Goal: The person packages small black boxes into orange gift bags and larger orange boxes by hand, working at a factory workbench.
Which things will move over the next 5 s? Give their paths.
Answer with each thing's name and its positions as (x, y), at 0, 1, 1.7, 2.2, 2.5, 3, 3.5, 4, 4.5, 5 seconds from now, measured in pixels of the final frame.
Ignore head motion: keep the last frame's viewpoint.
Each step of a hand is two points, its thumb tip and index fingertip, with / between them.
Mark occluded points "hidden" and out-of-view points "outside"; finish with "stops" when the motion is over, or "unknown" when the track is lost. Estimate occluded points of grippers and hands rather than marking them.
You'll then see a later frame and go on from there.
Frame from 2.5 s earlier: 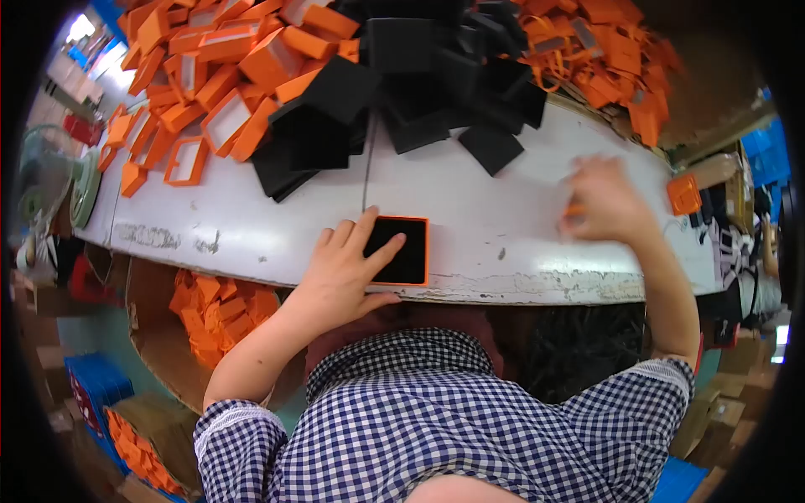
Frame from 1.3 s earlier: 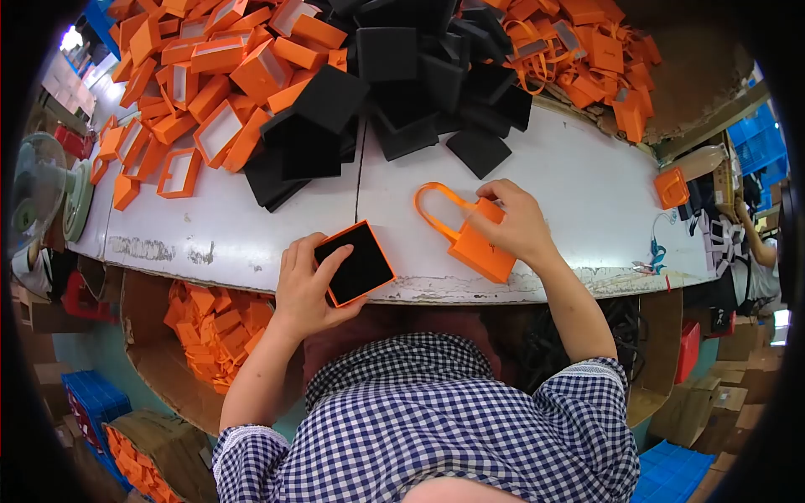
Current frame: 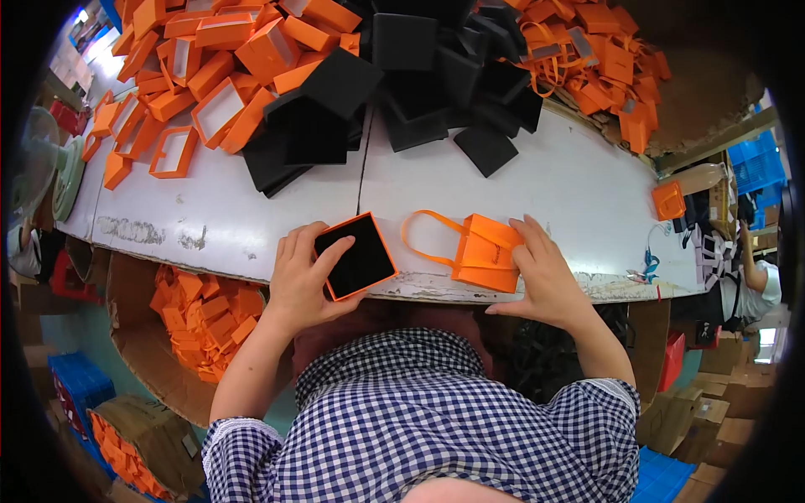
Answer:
orange box sleeve with ribbon handles: (489, 253) (389, 306) hidden hidden hidden hidden hidden hidden hidden hidden
orange box tray: (174, 151) (174, 151) (162, 162) (423, 252) (425, 258) (423, 250) (395, 217) stops
black foam insert: (485, 148) (485, 148) (506, 187) (426, 255) (425, 260) (421, 246) (394, 216) stops
large cardboard carton of orange sleeves: (635, 60) (635, 60) (635, 60) (635, 60) (635, 60) (635, 60) (635, 60) (594, 26) (586, 57) (617, 59)
orange box sleeve with ribbon handles: hidden hidden hidden hidden hidden hidden hidden hidden (598, 178) (618, 190)
left hand: (354, 288)/(348, 236) (402, 366)/(366, 245) (176, 177)/(143, 162) (397, 293)/(406, 209) (411, 297)/(415, 218) (402, 290)/(422, 271) (476, 49)/outside outside outside (423, 227)/(433, 129)
right hand: (496, 293)/(513, 265) (414, 351)/(416, 300) (528, 197)/(530, 183) (439, 226)/(443, 216) (434, 234)/(440, 222) (451, 297)/(451, 267) (659, 145)/(664, 153) (645, 130)/(646, 137) (645, 159)/(642, 168) (608, 200)/(631, 166)

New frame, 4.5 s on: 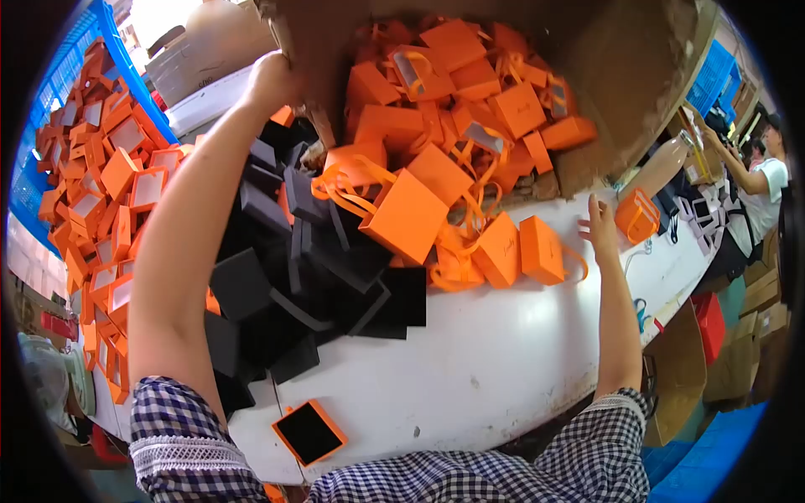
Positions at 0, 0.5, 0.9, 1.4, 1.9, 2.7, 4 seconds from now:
orange box tray: (309, 433) (309, 433) (299, 446) (294, 459) (274, 458) (301, 500) hidden
black foam insert: (308, 433) (308, 433) (299, 447) (294, 460) (273, 458) (300, 501) hidden
large cardboard carton of orange sleeves: (478, 107) (511, 89) stops
orange box sleeve with ribbon handles: (542, 249) (564, 264) (407, 401) (420, 408) (405, 408) (396, 440) hidden
left hand: (300, 73)/(297, 78) (296, 479)/(261, 423) (317, 470)/(310, 446) (306, 476)/(282, 451) (292, 477)/(252, 444) outside/(265, 462) (140, 379)/(117, 360)
right hand: (589, 198)/(591, 203) (545, 304)/(564, 245) (400, 458)/(372, 400) (375, 425)/(407, 390) (348, 430)/(337, 414) (395, 494)/(396, 472) (303, 358)/(283, 345)

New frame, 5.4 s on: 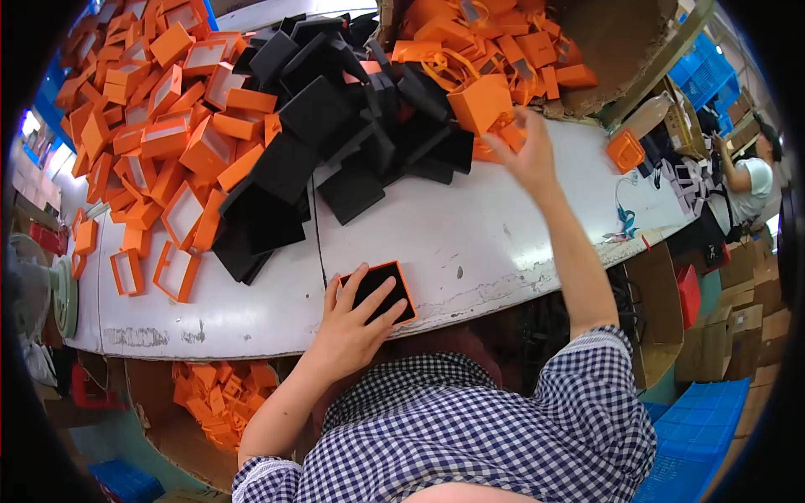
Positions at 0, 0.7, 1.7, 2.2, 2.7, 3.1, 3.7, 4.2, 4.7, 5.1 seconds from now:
orange box tray: (379, 297) (362, 302) (330, 292) stops
black foam insert: (377, 296) (361, 302) (328, 293) stops
orange box sleeve with ribbon handles: (482, 104) (478, 298) (486, 301) hidden hidden hidden hidden hidden hidden (480, 346)
left hand: (388, 332)/(404, 305) (365, 332)/(361, 287) (487, 349)/(524, 300) (493, 316)/(510, 304) (501, 315)/(528, 304) (495, 321)/(505, 321) (522, 298)/(545, 285) (519, 371)/(523, 365) (397, 321)/(395, 304) (414, 343)/(409, 339)
right hand: (485, 138)/(511, 110) (483, 248)/(464, 243) (474, 327)/(475, 326) (457, 266)/(456, 264) (419, 227)/(415, 222) (395, 247)/(390, 242) (408, 296)/(401, 291) (440, 307)/(435, 302) (441, 313)/(435, 307) (453, 342)/(448, 336)

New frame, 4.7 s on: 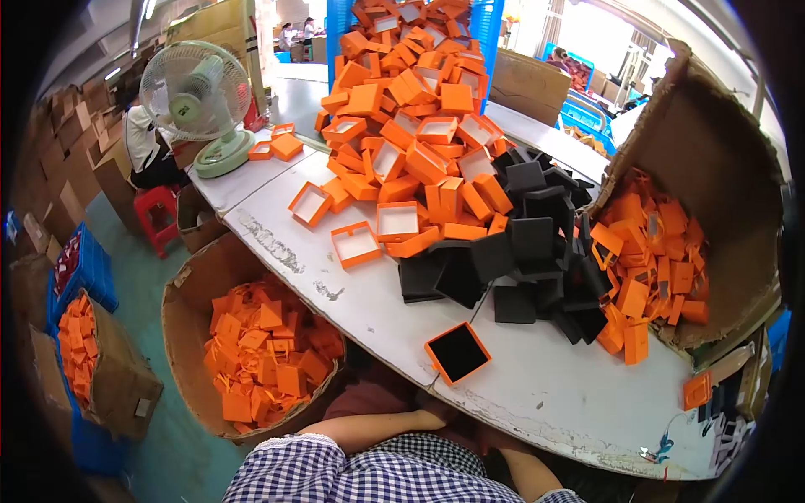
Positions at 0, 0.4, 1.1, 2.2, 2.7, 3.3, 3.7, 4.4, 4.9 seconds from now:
orange box tray: (458, 353) (458, 353) (461, 352) (437, 351) (464, 381) hidden hidden hidden hidden
black foam insert: (458, 352) (458, 352) (461, 352) (438, 350) (465, 380) hidden hidden hidden hidden
orange box sleeve with ribbon handles: hidden (496, 474) (533, 379) (539, 379) (514, 395) (343, 338) hidden hidden hidden
orange box tray: (356, 245) (356, 245) (356, 245) (356, 245) (356, 245) (356, 245) (338, 240) (479, 376) (468, 365)
black foam insert: (514, 303) (514, 303) (514, 303) (514, 303) (514, 303) (514, 303) (532, 303) (477, 376) (464, 366)
left hand: (452, 416)/(460, 405) (453, 438)/(451, 433) (453, 390)/(462, 345) (427, 380)/(434, 314) (447, 411)/(480, 331) (346, 367)/(347, 277) (337, 262)/(327, 237) (458, 402)/(488, 376) (454, 395)/(477, 375)
right hand: (485, 435)/(483, 429) (478, 459)/(477, 453) (524, 403)/(538, 379) (538, 410)/(560, 398) (516, 432)/(545, 407) (518, 345)/(522, 312) (540, 316)/(547, 297) (492, 386)/(500, 371) (629, 351)/(659, 340)

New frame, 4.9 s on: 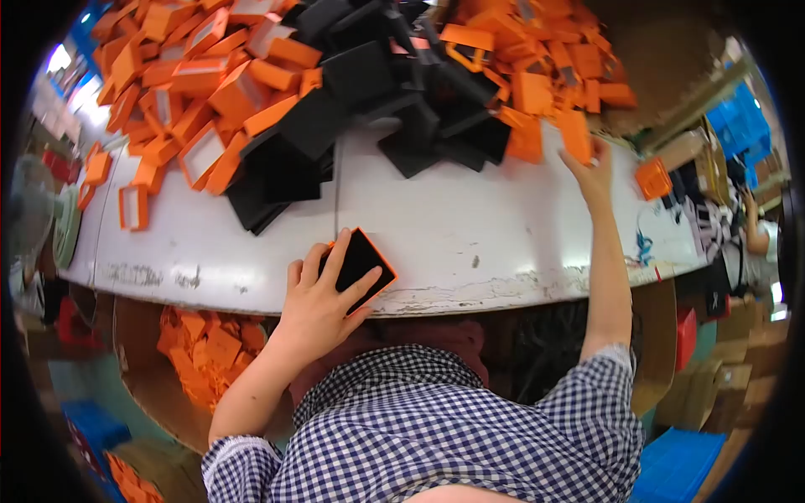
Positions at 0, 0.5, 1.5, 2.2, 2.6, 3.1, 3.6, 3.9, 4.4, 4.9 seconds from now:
orange box tray: (357, 269) (332, 277) (362, 301) hidden hidden hidden hidden hidden hidden hidden
black foam insert: (357, 268) (333, 277) (366, 300) hidden hidden hidden hidden hidden hidden hidden
orange box sleeve with ribbon handles: (575, 136) (452, 258) (448, 278) (210, 365) hidden hidden hidden hidden hidden hidden
orange box tray: (133, 206) (133, 206) (133, 206) (133, 206) (134, 205) (332, 289) (343, 288) (370, 286) (389, 274) (373, 272)
black foam insert: hidden hidden hidden hidden (309, 155) (393, 243) (433, 252) (377, 285) (388, 274) (372, 272)
orange box sleeve with ribbon handles: (522, 135) (522, 135) (522, 135) (522, 135) (522, 135) (522, 135) (522, 135) (522, 135) (522, 136) (549, 176)
black foam insert: hidden hidden hidden hidden (321, 118) (372, 187) stops
left hand: (366, 309)/(376, 273) (333, 313)/(325, 257) (364, 350)/(321, 227) (205, 347)/(132, 270) (151, 211)/(116, 205) (331, 325)/(304, 255) (345, 329)/(320, 237) (382, 321)/(343, 230) (383, 313)/(397, 292) (360, 309)/(377, 295)
right hand: (557, 156)/(589, 134) (450, 275)/(449, 233) (471, 322)/(486, 274) (333, 269)/(298, 207) (334, 185)/(320, 149) (404, 278)/(398, 230) (423, 299)/(423, 243) (376, 326)/(368, 270) (522, 165)/(532, 118) (545, 198)/(559, 163)

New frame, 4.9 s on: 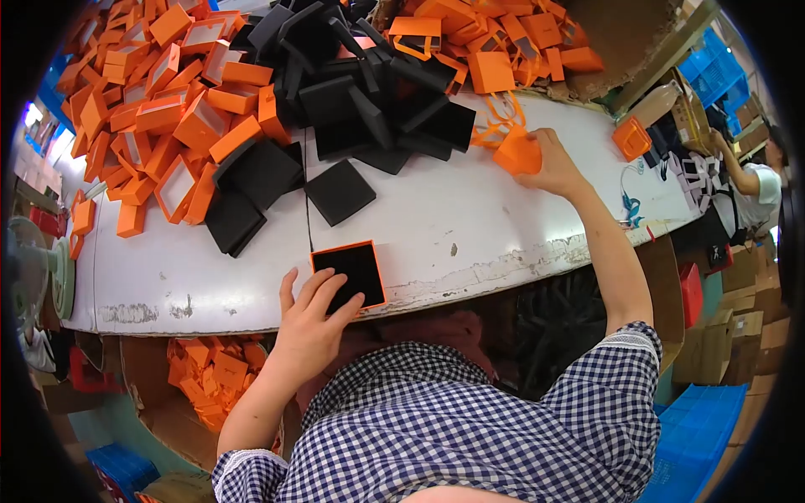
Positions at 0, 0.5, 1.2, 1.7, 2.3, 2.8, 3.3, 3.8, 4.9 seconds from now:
orange box tray: (348, 277) (339, 279) (335, 279) (334, 276) (308, 282) (294, 279) (332, 313) (313, 348) hidden
black foam insert: (348, 277) (339, 279) (338, 278) (335, 276) (314, 279) (300, 278) (340, 311) (327, 346) hidden
orange box sleeve with ribbon handles: (518, 152) (481, 226) (459, 238) (470, 244) (434, 269) (437, 266) (423, 290) (372, 319) hidden
orange box tray: (176, 189) (176, 189) (176, 189) (176, 189) (176, 189) (176, 189) (176, 189) (176, 189) (240, 229)
black foam insert: (340, 192) (340, 192) (340, 192) (340, 192) (340, 192) (340, 192) (340, 192) (340, 192) (390, 192)
left hand: (343, 315)/(356, 299) (360, 325)/(342, 295) (353, 306)/(317, 264) (350, 304)/(316, 263) (332, 306)/(294, 264) (316, 307)/(281, 267) (349, 357)/(315, 264) (376, 390)/(322, 270) (244, 275)/(231, 271)
right hand: (518, 175)/(528, 137) (498, 193)/(500, 215) (463, 206)/(462, 203) (493, 268)/(508, 258) (448, 240)/(445, 232) (456, 317)/(461, 241) (461, 322)/(456, 274) (413, 346)/(402, 303) (403, 193)/(403, 174)

